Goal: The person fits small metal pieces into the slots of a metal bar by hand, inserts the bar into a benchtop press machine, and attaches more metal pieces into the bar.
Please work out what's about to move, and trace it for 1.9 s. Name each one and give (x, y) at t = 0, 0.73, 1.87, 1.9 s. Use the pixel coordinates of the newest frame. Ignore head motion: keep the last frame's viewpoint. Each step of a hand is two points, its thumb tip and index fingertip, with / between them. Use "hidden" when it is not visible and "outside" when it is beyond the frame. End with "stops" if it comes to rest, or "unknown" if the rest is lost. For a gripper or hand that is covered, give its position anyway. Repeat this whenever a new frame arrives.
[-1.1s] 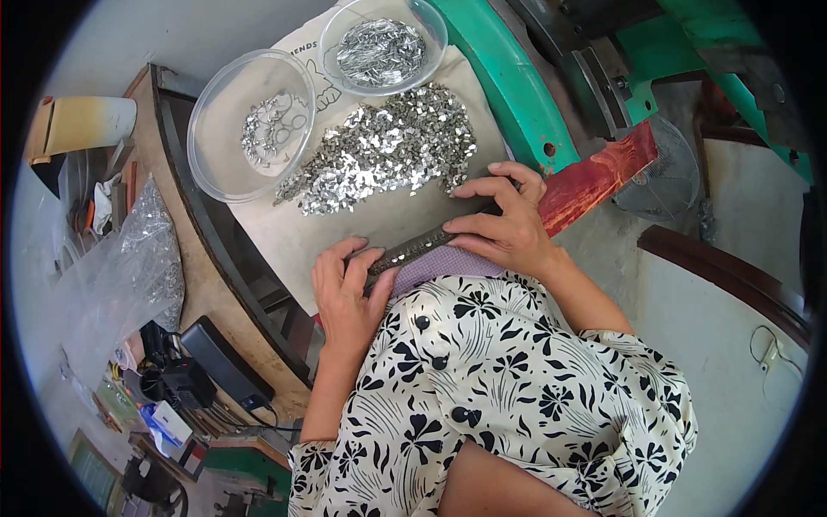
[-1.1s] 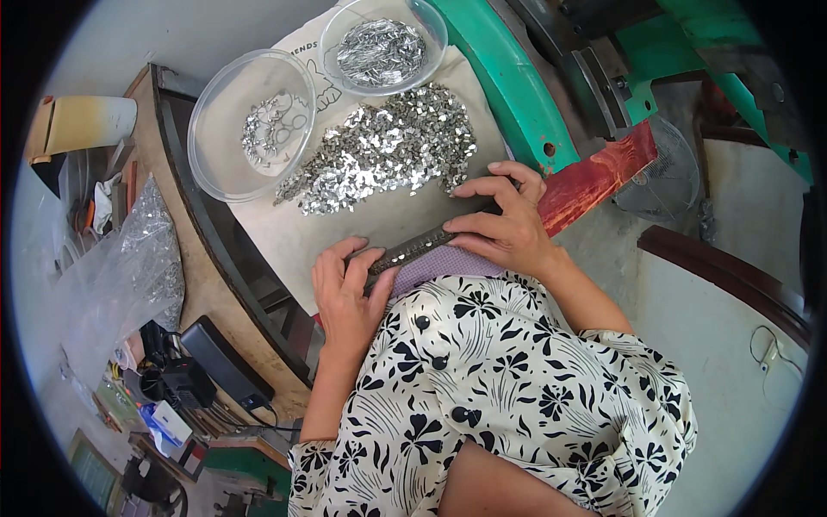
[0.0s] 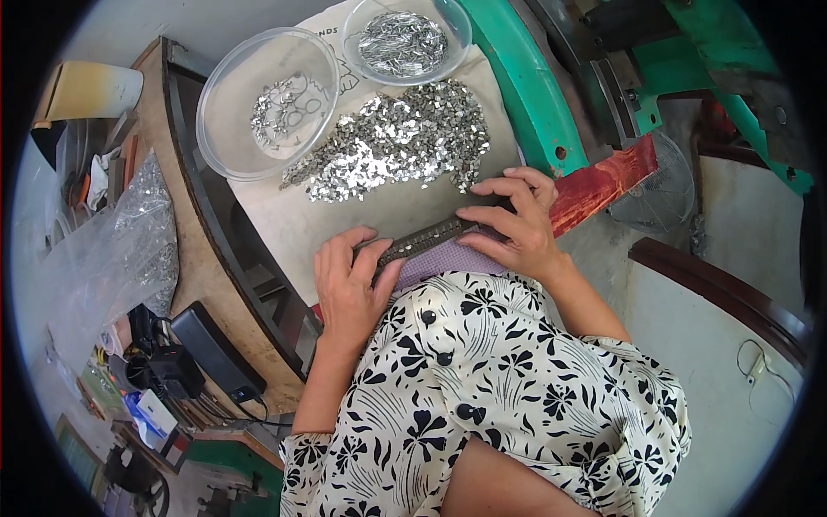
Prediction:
right hand: (465, 241)/(471, 220) (470, 245)/(466, 220) (448, 43)/(451, 38) (449, 42)/(452, 38)

